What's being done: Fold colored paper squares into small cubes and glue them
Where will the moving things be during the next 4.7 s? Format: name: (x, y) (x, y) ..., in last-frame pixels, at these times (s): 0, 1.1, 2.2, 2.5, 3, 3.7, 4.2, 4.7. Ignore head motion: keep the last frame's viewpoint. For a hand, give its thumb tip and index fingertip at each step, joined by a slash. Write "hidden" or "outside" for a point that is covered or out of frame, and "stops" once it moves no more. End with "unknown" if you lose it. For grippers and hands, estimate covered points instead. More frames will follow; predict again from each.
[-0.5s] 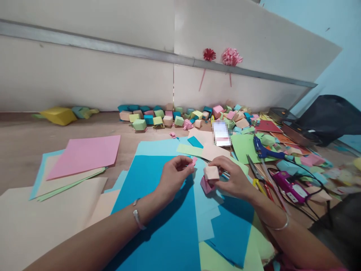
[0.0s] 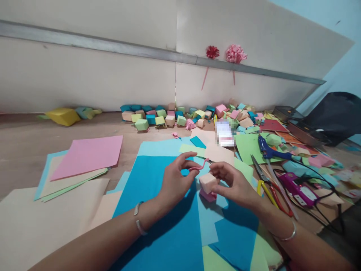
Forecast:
small folded pink paper strip: (200, 166) (215, 169) (213, 170) (214, 171) (210, 174) (204, 173) (202, 170) (204, 173)
pink and peach paper cube figure: (208, 187) (216, 183) (216, 183) (216, 183) (215, 182) (212, 178) (210, 178) (215, 176)
left hand: (199, 170)/(197, 156) (206, 182)/(217, 175) (209, 181)/(214, 178) (206, 183)/(217, 178) (207, 185)/(207, 180) (211, 182)/(204, 173) (208, 180)/(201, 172) (210, 180)/(205, 174)
right hand: (211, 187)/(210, 171) (216, 180)/(214, 171) (215, 181)/(215, 172) (215, 182)/(214, 172) (217, 180)/(217, 174) (214, 191)/(209, 167) (208, 188)/(206, 170) (214, 183)/(210, 166)

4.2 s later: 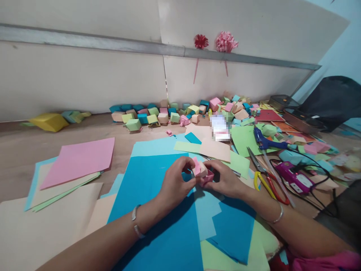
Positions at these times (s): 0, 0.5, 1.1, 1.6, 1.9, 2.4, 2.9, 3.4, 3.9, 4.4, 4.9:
small folded pink paper strip: (196, 167) (198, 170) (198, 166) (200, 162) (203, 160) (206, 166) (204, 168) (205, 166) (205, 166) (205, 163) (206, 167)
left hand: (202, 177)/(195, 170) (204, 177)/(199, 171) (203, 176)/(196, 172) (199, 172)/(197, 170) (199, 173)/(200, 170) (197, 176)/(199, 174) (202, 177)/(199, 176) (199, 175)/(205, 173) (203, 177)/(206, 173) (205, 180)/(202, 169) (201, 179)/(204, 176)
right hand: (204, 184)/(201, 167) (210, 179)/(204, 162) (207, 181)/(204, 165) (210, 180)/(203, 163) (208, 179)/(203, 174) (204, 189)/(202, 165) (204, 185)/(200, 165) (206, 184)/(203, 164) (207, 181)/(206, 162) (209, 182)/(210, 163) (209, 185)/(209, 167)

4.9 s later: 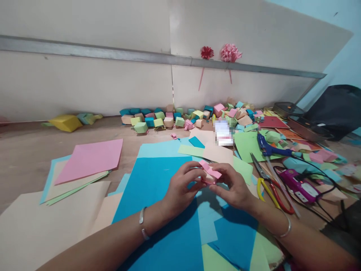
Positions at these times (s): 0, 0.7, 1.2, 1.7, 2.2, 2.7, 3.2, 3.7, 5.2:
small folded pink paper strip: (210, 170) (211, 174) (208, 177) (202, 177) (202, 180) (201, 179) (205, 186) hidden hidden
pink and peach paper cube figure: (209, 178) (208, 180) (205, 181) (204, 183) (205, 185) (205, 183) (209, 179) (210, 177) (207, 172)
left hand: (204, 182)/(207, 179) (210, 187)/(205, 169) (208, 185)/(203, 165) (208, 185)/(205, 169) (209, 186)/(205, 169) (208, 185)/(206, 171) (211, 192)/(211, 169) (207, 183)/(208, 167) (206, 174)/(204, 167)
right hand: (212, 188)/(212, 170) (212, 182)/(211, 172) (212, 183)/(209, 173) (215, 184)/(206, 176) (217, 186)/(205, 178) (215, 186)/(205, 178) (213, 185)/(211, 167) (214, 183)/(211, 168) (213, 181)/(208, 165)

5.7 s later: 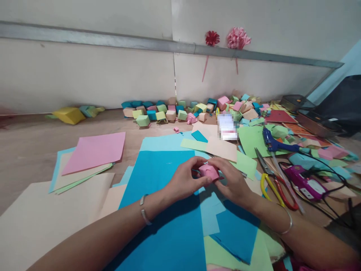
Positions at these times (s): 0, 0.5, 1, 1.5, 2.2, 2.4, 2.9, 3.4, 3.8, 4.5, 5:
pink and peach paper cube figure: (209, 172) (157, 121) (158, 124) (159, 127) (157, 126) (157, 127) (158, 128) (149, 124) stops
left hand: (213, 181)/(210, 166) (157, 131)/(160, 118) unknown
right hand: (218, 178)/(209, 163) (215, 178)/(209, 167) (214, 178)/(207, 169) (214, 179)/(207, 171) (214, 179)/(207, 172) stops

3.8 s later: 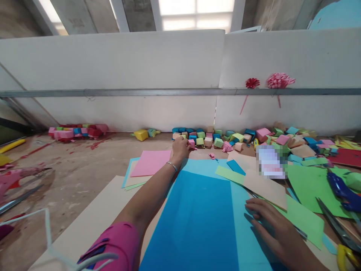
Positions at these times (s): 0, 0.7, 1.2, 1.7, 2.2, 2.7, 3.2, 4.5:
light green paper square: (305, 221) (305, 221) (305, 221) (305, 221) (305, 221) (305, 221) (305, 221) (281, 188)
peach paper square: (266, 189) (266, 189) (266, 189) (266, 189) (266, 189) (266, 189) (268, 184) (275, 168)
left hand: (190, 146)/(188, 146) (189, 144)/(188, 143) (187, 143)/(189, 143) (190, 143)/(190, 143) (191, 133)/(192, 133) (197, 202)/(208, 185) (196, 268)/(211, 231) (191, 236)/(196, 225)
right hand: (255, 221)/(246, 209) (255, 221)/(246, 210) (255, 221)/(246, 210) (254, 221)/(246, 210) (254, 222)/(245, 218) (256, 227)/(246, 230) (270, 206)/(259, 196) (298, 192)/(294, 192)

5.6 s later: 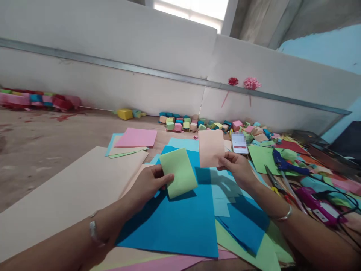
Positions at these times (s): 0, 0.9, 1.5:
light green paper square: (178, 173) (178, 172) (186, 195)
peach paper square: (212, 148) (233, 157) (244, 169)
left hand: (177, 175)/(172, 178) (176, 169)/(170, 164) (183, 188)/(180, 180)
right hand: (219, 157)/(222, 162) (244, 154)/(242, 157) (210, 182)/(205, 176)

